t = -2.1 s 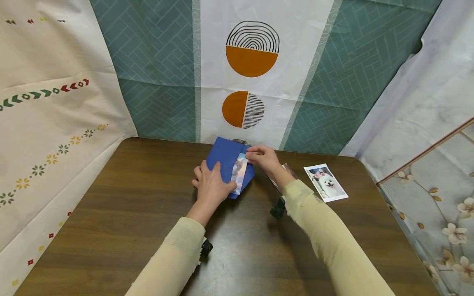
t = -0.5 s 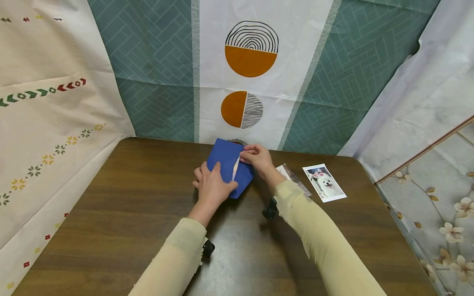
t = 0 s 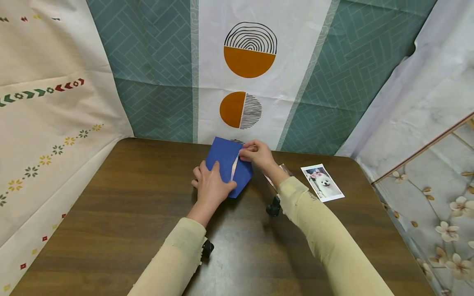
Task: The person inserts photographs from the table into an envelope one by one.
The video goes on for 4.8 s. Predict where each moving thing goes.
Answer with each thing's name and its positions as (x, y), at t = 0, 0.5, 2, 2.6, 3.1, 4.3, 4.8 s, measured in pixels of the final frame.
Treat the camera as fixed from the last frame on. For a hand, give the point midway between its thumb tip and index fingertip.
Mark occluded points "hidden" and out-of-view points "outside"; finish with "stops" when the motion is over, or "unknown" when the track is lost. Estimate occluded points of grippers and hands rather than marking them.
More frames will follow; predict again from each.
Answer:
tabby cat photograph: (284, 173) (284, 173) (284, 173) (284, 183) (283, 185) (271, 188) (266, 183)
right hand: (240, 149) (251, 148) (279, 160) (280, 165) (280, 168) (275, 164) (274, 157)

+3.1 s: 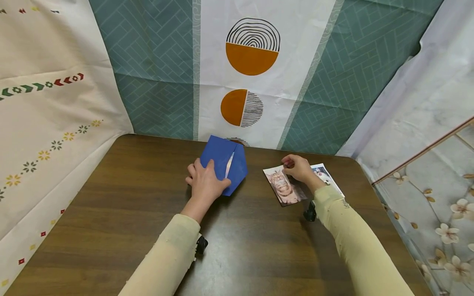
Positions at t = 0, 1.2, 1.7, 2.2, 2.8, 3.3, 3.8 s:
tabby cat photograph: (284, 185) (273, 188) (269, 183) (255, 183) (250, 181) (248, 173) (245, 172)
right hand: (281, 167) (275, 163) (275, 156) (260, 155) (255, 155) (255, 150) (251, 149)

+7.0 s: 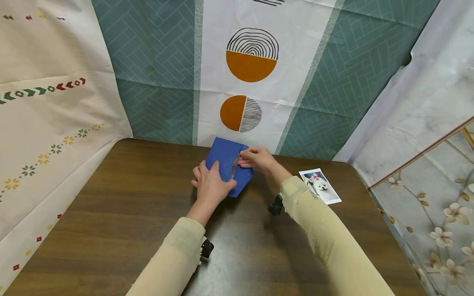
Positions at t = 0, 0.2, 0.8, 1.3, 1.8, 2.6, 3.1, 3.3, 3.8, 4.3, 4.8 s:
white dog photograph: (320, 186) (320, 186) (320, 186) (320, 186) (321, 187) (311, 193) (293, 197) (288, 199) (279, 202) stops
right hand: (238, 154) (244, 152) (281, 159) (309, 166) (313, 173) (304, 184) (293, 190) (289, 193) (280, 195) (280, 191) (288, 179)

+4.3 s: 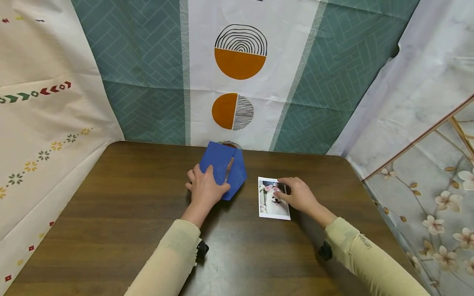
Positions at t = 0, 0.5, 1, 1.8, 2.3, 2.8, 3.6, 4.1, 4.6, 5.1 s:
white dog photograph: (273, 198) (273, 198) (273, 198) (273, 198) (273, 198) (272, 199) (272, 198) (269, 187) (264, 185) (256, 188)
right hand: (275, 187) (282, 175) (283, 172) (278, 178) (280, 181) (279, 183) (278, 179) (280, 168) (275, 166) (263, 169)

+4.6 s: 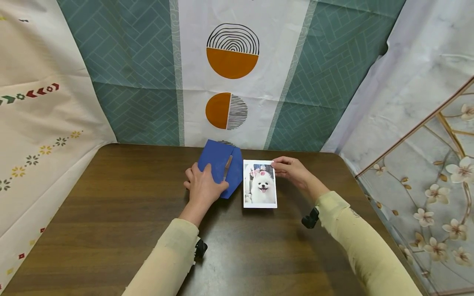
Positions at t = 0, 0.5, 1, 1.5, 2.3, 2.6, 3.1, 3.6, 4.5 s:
white dog photograph: (259, 183) (252, 187) (252, 187) (248, 183) (237, 171) (235, 172) (234, 171) (235, 170) (234, 166)
right hand: (270, 165) (258, 168) (255, 166) (253, 165) (244, 155) (243, 156) (242, 157) (238, 156) (237, 155)

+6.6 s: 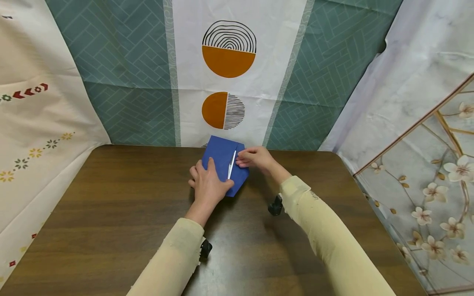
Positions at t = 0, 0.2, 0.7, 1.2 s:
blue envelope: (224, 163) (223, 163) (218, 169) (211, 176)
white dog photograph: (231, 165) (230, 166) (224, 172) (219, 178)
left hand: (219, 168) (218, 169) (212, 176) (206, 181)
right hand: (236, 155) (243, 153) (262, 157) (279, 169)

